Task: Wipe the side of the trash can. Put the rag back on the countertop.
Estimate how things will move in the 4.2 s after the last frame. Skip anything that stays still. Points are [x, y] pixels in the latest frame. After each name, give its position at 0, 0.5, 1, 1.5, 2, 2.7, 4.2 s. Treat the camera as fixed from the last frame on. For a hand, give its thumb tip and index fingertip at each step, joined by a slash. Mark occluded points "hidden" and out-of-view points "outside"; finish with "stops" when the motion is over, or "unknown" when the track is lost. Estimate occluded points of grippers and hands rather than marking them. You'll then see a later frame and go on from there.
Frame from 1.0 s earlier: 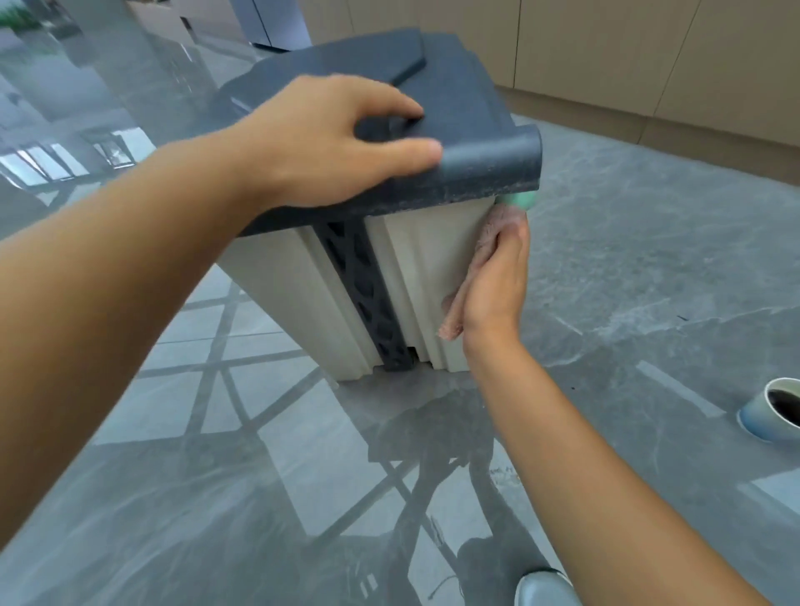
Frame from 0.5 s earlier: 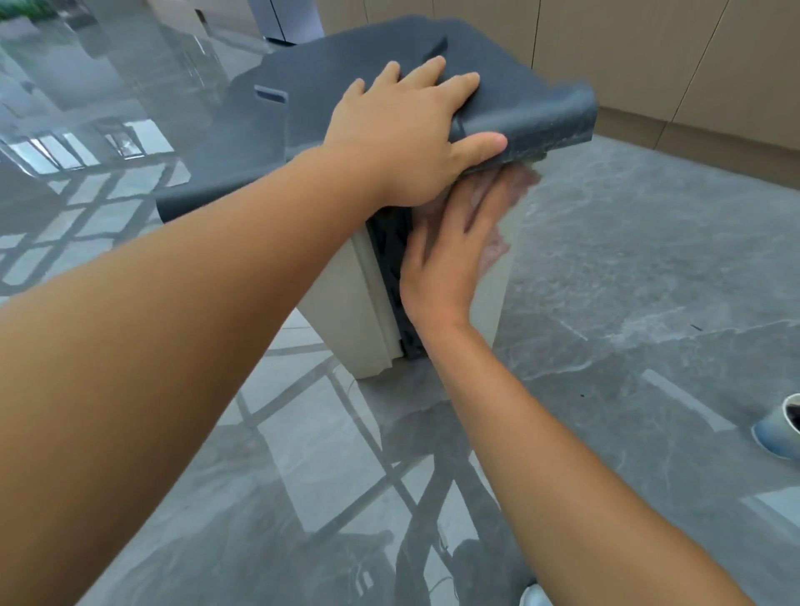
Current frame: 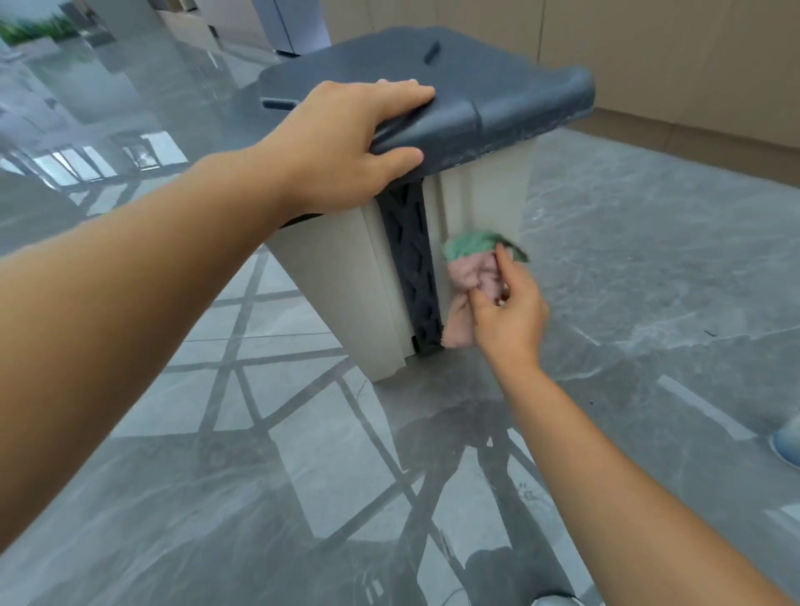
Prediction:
pink and green rag: [472, 277] [357, 272] [451, 150] [265, 137] [539, 80] hidden outside
left hand: [412, 147]/[426, 88] [359, 120]/[366, 102] [331, 95]/[360, 104] [262, 50]/[280, 63] [322, 95]/[336, 94] unknown
right hand: [475, 284]/[497, 247] [373, 294]/[364, 253] [467, 170]/[489, 91] [254, 168]/[271, 165] [557, 45]/[575, 79] unknown

